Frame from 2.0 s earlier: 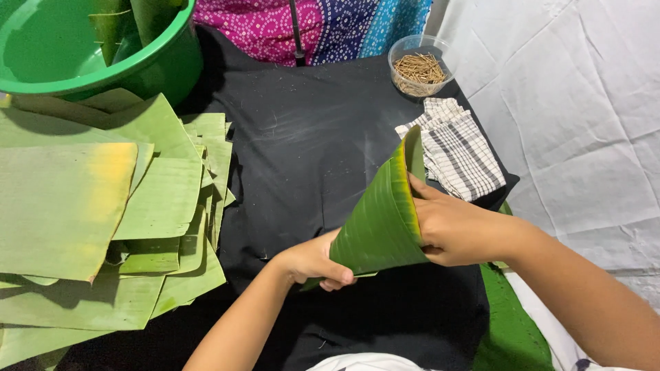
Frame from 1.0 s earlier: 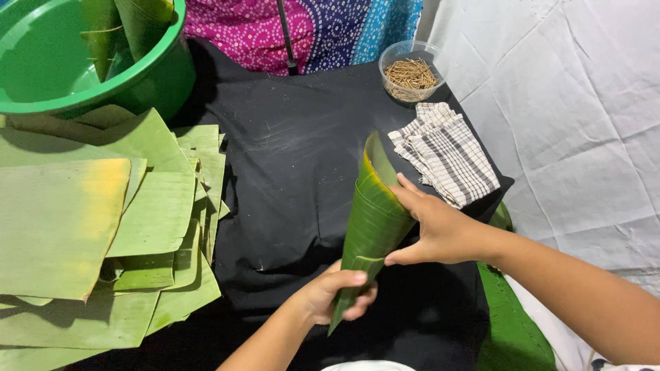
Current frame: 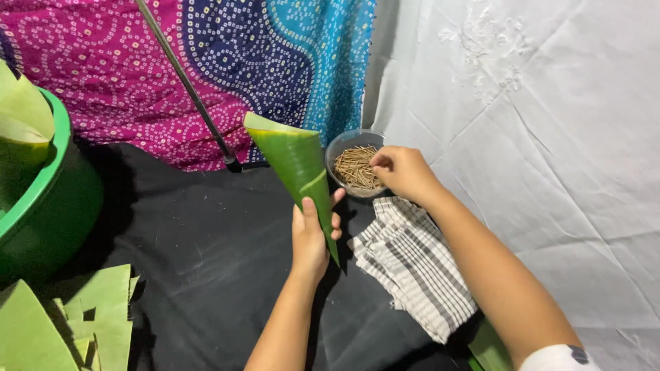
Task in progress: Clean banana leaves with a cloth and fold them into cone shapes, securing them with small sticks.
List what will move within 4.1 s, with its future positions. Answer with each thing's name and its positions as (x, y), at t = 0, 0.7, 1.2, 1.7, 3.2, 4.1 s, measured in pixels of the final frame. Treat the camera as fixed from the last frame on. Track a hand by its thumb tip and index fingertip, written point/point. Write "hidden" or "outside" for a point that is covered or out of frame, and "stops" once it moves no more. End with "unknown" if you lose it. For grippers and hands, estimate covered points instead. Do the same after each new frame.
banana leaf cone with yellow rim: (301, 170) (307, 174) (299, 172) (302, 166) (311, 157) (314, 157)
left hand: (302, 194)/(318, 188) (306, 195)/(322, 187) (298, 190)/(320, 192) (303, 187)/(319, 190) (317, 192)/(322, 185) (316, 191)/(321, 181)
right hand: (375, 171)/(372, 166) (356, 171)/(357, 167) (333, 178)/(337, 177) (325, 183)/(331, 184) stops

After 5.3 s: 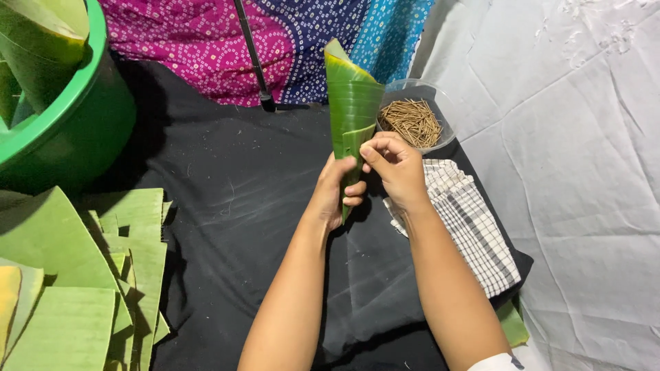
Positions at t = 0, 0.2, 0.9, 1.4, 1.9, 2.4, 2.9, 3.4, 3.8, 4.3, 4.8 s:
banana leaf cone with yellow rim: (352, 115) (346, 113) (354, 95) (369, 106) (302, 171) (300, 170) (285, 192) (286, 212) (300, 223) (334, 203) (292, 190)
small wooden stick: (356, 149) (350, 145) (339, 143) hidden hidden hidden hidden hidden hidden hidden hidden
left hand: (356, 156)/(357, 145) (361, 153)/(357, 151) (341, 149)/(349, 141) (333, 156)/(341, 152) (335, 183)/(333, 170) (342, 193)/(319, 170) (321, 199)/(303, 173) (306, 205)/(286, 170) (333, 245)/(310, 186) (286, 207)/(293, 187) (325, 201)/(288, 181)
right hand: (363, 147)/(364, 147) (373, 141)/(372, 134) (360, 147)/(366, 129) (345, 155)/(364, 132) (346, 216)/(362, 179) (336, 226)/(348, 194) (330, 240)/(347, 206) (345, 242)/(348, 205) (361, 237)/(357, 210) (395, 216)/(400, 195) (346, 246)/(359, 238)

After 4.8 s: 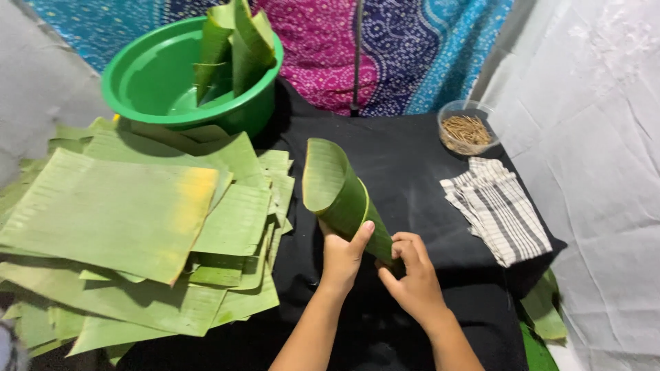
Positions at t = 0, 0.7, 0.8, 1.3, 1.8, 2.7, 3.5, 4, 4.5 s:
banana leaf cone with yellow rim: (345, 204) (259, 22) (244, 13) (239, 61) (225, 61) stops
rectangular banana leaf sheet: hidden hidden hidden hidden (246, 190) (299, 194) (381, 217) (387, 199) (387, 199)
white checkered cloth: (496, 209) (496, 209) (496, 209) (496, 209) (496, 209) (496, 209) (483, 215) (423, 210) (347, 226)
left hand: (369, 222)/(339, 203) (238, 90)/outside (217, 86)/outside (227, 97)/(211, 65) (230, 208)/(230, 192) (242, 237)/(240, 209) (316, 249)/(321, 233) (326, 242)/(321, 221) (321, 253)/(318, 249)
right hand: (381, 268)/(394, 262) (272, 27)/(295, 42) (252, 24)/(268, 40) (268, 68)/(274, 84) (273, 173)/(273, 173) (374, 186)/(373, 185) (468, 220)/(471, 218) (417, 206)/(419, 204) (329, 225)/(325, 201)

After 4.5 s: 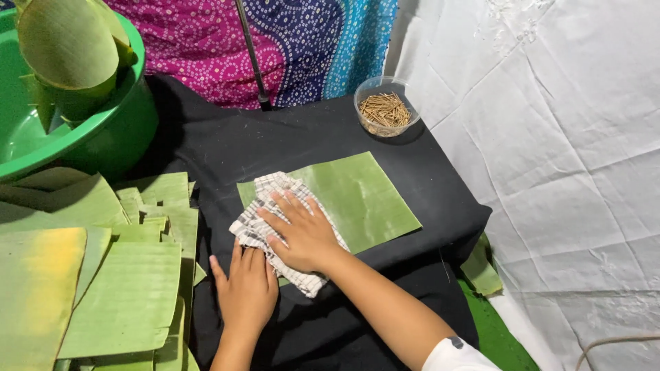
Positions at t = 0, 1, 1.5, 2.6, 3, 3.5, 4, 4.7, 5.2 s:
rectangular banana leaf sheet: (335, 209) (335, 209) (335, 209) (335, 209) (310, 213) (319, 220) (313, 242) (293, 229) (293, 229)
white checkered cloth: (289, 232) (312, 195) (294, 226) (423, 179) (423, 179) (423, 179) (423, 179) (417, 183) (395, 180)
left hand: (267, 267)/(264, 262) (272, 261)/(264, 237) (265, 262)/(266, 236) (288, 262)/(276, 235) (278, 266)/(277, 234) (276, 264)/(279, 233) (235, 231)/(215, 222) (261, 251)/(251, 230) (257, 248)/(247, 227)
right hand: (268, 237)/(259, 209) (289, 194)/(286, 171) (266, 230)/(266, 202) (391, 222)/(384, 188) (388, 230)/(375, 202) (388, 199)/(386, 196) (403, 129)/(416, 121) (399, 194)/(417, 168) (411, 175)/(408, 168)

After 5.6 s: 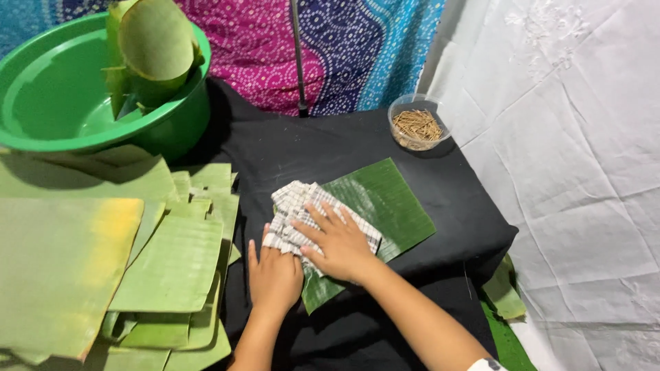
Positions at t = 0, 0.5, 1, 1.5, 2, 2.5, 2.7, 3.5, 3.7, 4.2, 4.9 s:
white checkered cloth: (320, 225) (386, 190) (314, 230) (369, 185) (316, 226) (363, 193) (326, 231) (392, 193) (347, 215) (347, 184) (328, 222)
left hand: (296, 255)/(291, 225) (292, 252)/(283, 226) (286, 250)/(282, 234) (286, 248)/(280, 226) (281, 248)/(269, 218) (284, 240)/(279, 215) (284, 242)/(279, 216) (293, 237)/(286, 221) (297, 239)/(291, 229) (293, 242)/(289, 232) (296, 242)/(291, 234)
right hand: (300, 249)/(291, 220) (362, 194)/(367, 171) (289, 237)/(283, 213) (342, 189)/(349, 165) (290, 234)/(284, 208) (335, 193)/(346, 168) (294, 239)/(295, 207) (363, 197)/(369, 172) (319, 224)/(318, 195) (321, 189)/(323, 167) (301, 234)/(296, 206)

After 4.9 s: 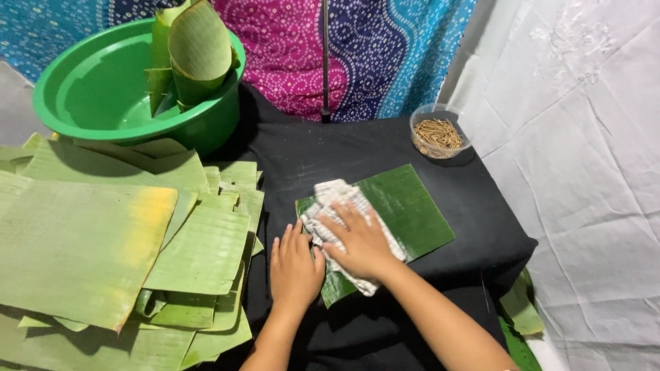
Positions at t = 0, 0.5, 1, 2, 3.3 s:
white checkered cloth: (351, 233) (376, 193) (380, 218) (426, 195) (373, 222)
right hand: (322, 244)/(318, 215) (351, 193)/(355, 172) (352, 222)/(359, 197) (411, 194)/(407, 175) (357, 223)/(345, 212)

